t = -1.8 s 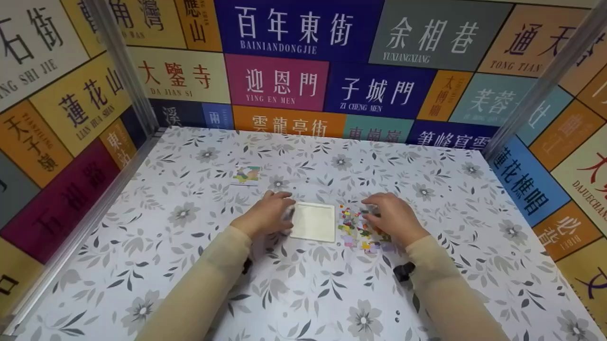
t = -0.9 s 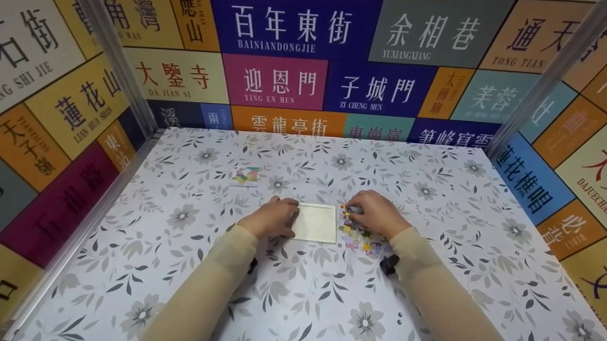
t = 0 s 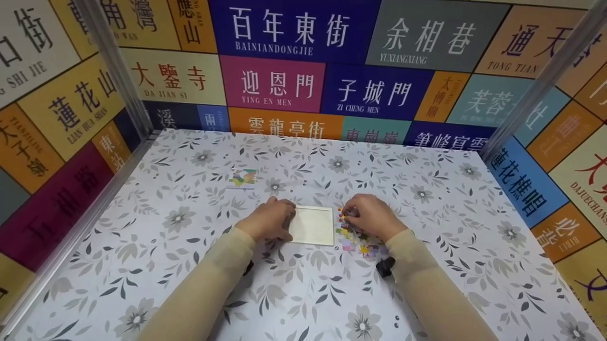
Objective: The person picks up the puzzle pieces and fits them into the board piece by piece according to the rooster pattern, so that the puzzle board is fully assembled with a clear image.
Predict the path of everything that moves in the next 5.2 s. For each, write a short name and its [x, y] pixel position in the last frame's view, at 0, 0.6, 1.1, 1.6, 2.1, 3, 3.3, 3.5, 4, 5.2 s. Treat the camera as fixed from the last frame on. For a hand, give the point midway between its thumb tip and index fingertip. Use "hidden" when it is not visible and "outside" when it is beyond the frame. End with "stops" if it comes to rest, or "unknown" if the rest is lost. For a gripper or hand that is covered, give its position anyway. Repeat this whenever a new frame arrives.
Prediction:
orange and yellow puzzle piece: [341, 213] [342, 211] [328, 214] [311, 215] [303, 217] stops
right hand: [349, 211] [350, 211] [336, 211] [319, 214] [313, 215] [314, 206] [327, 208] [337, 209] [356, 213] [369, 216]

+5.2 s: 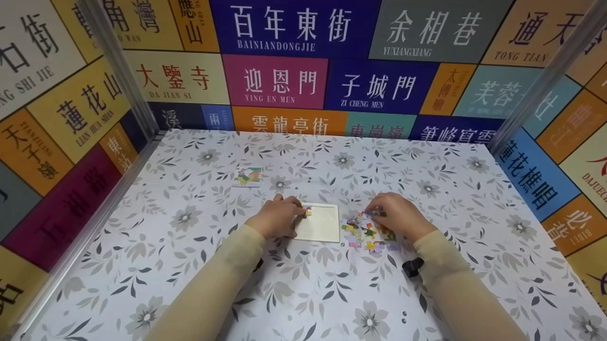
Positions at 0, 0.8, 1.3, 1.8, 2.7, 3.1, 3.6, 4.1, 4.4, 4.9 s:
blue and pink puzzle piece: [363, 216] [360, 213] [350, 212] [340, 210] [317, 212] stops
right hand: [375, 212] [368, 211] [361, 211] [351, 209] [330, 210] [326, 209] [324, 209] [323, 210] [328, 210] [345, 208]

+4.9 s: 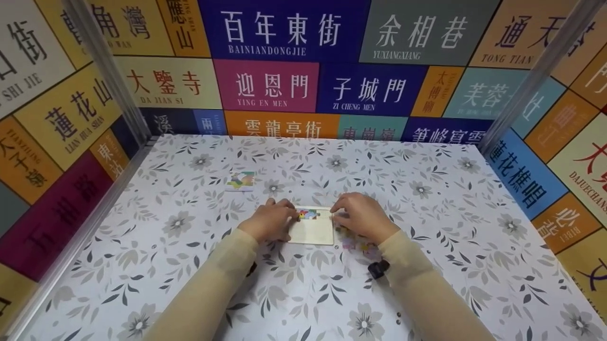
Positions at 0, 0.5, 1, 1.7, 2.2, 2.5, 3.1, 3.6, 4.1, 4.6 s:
green and red puzzle piece: [379, 218] [379, 218] [379, 218] [379, 218] [381, 220] [381, 219] [381, 218] [383, 215] [372, 213] [357, 214]
right hand: [338, 210] [359, 210] [372, 209] [387, 209] [387, 216] [387, 216] [389, 216] [390, 212] [379, 211] [364, 212]

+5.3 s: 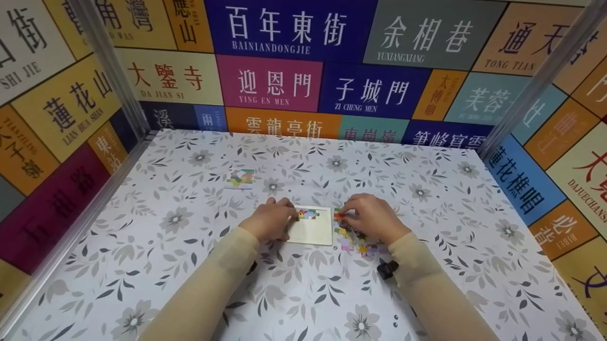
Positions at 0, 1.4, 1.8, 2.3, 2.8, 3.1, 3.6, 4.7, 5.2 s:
green and red puzzle piece: [339, 215] [323, 215] stops
right hand: [347, 213] [331, 213] [328, 214] [330, 215] [338, 214] [342, 217] [349, 221] stops

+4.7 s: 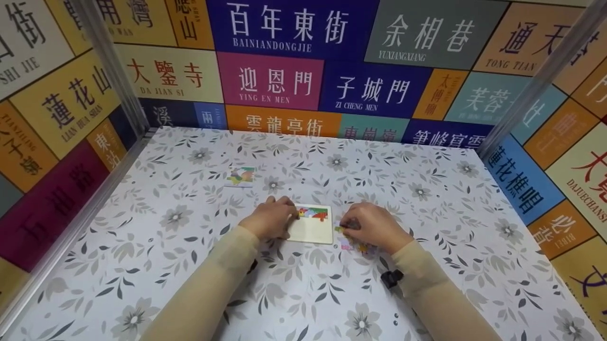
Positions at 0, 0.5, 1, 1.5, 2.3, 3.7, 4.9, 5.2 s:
green and purple puzzle piece: [340, 228] [340, 228] [338, 227] [326, 224] [305, 224] [298, 223] stops
right hand: [347, 224] [348, 224] [346, 223] [334, 221] [314, 220] [307, 219] [356, 219] [360, 219]

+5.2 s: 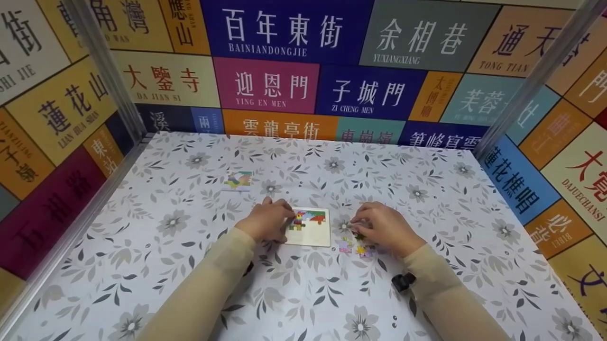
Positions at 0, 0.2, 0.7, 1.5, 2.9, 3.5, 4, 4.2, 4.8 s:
dark brown and green puzzle piece: [358, 235] [358, 235] [361, 233] [358, 233] [343, 230] [322, 227] [311, 228] [308, 227] [306, 226]
right hand: [357, 222] [361, 222] [366, 226] [365, 230] [351, 225] [332, 224] [320, 223] stops

